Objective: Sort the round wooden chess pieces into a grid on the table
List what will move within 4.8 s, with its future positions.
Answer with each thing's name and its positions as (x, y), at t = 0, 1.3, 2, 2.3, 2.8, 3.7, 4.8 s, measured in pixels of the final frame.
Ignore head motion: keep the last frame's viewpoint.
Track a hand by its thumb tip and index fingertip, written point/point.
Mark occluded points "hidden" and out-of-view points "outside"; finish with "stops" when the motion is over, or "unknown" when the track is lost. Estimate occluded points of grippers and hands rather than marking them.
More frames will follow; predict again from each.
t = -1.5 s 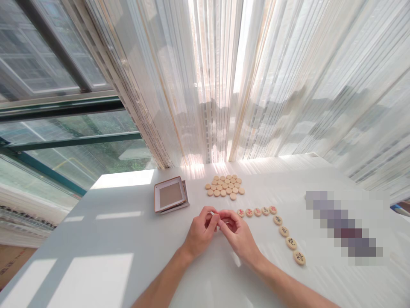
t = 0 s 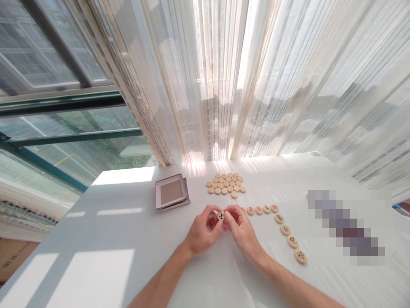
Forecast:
right hand: (226, 211)/(224, 214) (224, 213)/(222, 214) (224, 213)/(222, 215) (224, 213)/(222, 215) (223, 214)/(222, 216) (222, 217)/(221, 215) (264, 239)/(259, 232)

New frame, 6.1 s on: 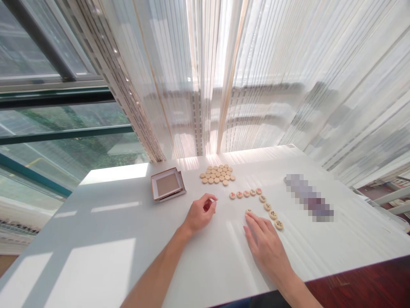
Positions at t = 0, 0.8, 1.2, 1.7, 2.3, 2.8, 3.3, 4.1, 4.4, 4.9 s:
round wooden chess piece with black character: (249, 212) hidden hidden hidden hidden (256, 200) stops
round wooden chess piece with black character: (233, 178) (233, 178) (233, 178) (233, 178) (233, 178) (234, 177) (224, 189) (218, 200) stops
right hand: (247, 229)/(243, 216) (249, 218)/(251, 206) (249, 216)/(250, 205) (249, 217)/(249, 205) (239, 181)/(236, 178) (233, 179)/(233, 177) (223, 192)/(223, 189) (220, 201)/(220, 199) stops

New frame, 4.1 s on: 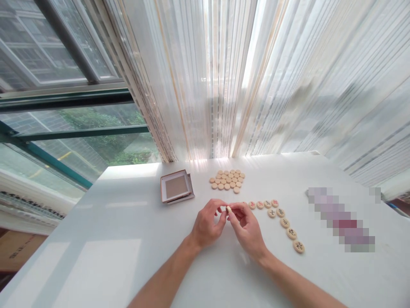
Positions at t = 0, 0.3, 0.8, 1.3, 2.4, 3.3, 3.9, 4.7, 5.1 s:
right hand: (231, 212)/(230, 209) (231, 211)/(230, 209) (230, 211)/(231, 209) (229, 211)/(229, 210) (230, 207)/(226, 201) (229, 210)/(227, 203) (225, 216)/(223, 209) (226, 214)/(226, 204) (229, 211)/(226, 207)

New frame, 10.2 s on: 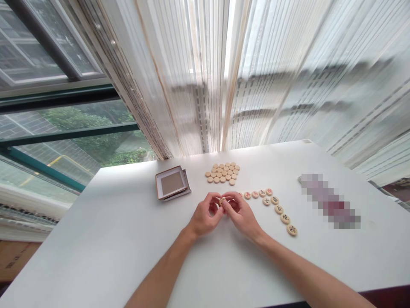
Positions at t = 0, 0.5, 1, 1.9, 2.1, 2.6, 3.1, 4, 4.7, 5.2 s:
round wooden chess piece with black character: (221, 201) (248, 225) (268, 223) (270, 212) stops
round wooden chess piece with dark character: (210, 180) (210, 180) (210, 180) (210, 180) (210, 180) (210, 180) (210, 180) hidden hidden (220, 194)
left hand: (225, 208)/(223, 198) (221, 206)/(222, 201) (223, 206)/(223, 201) (222, 206)/(223, 202) (222, 206)/(223, 202) (222, 204)/(223, 201) (216, 197)/(218, 195) (216, 207)/(221, 199) (232, 206)/(234, 202) (226, 196)/(225, 191)
right hand: (224, 200)/(223, 197) (253, 228)/(250, 223) (274, 227)/(269, 222) (265, 234)/(264, 221) (264, 233)/(264, 220) (266, 233)/(265, 221) (267, 233)/(266, 221) (265, 241)/(258, 231) (239, 203)/(234, 197) (230, 202)/(223, 198)

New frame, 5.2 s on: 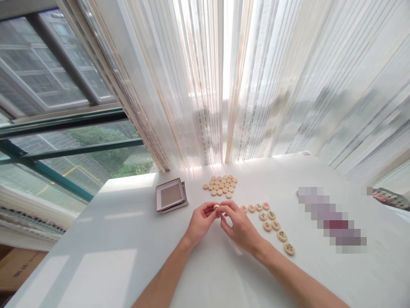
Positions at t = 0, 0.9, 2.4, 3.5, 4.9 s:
round wooden chess piece with dark character: (217, 207) (225, 213) stops
left hand: (219, 210)/(219, 205) (223, 214)/(224, 213) (222, 213)/(222, 212) (221, 212)/(222, 209) (225, 218)/(225, 209)
right hand: (223, 216)/(215, 212) (226, 217)/(220, 213) (225, 221)/(219, 212) (225, 216)/(222, 211) (226, 213)/(226, 212)

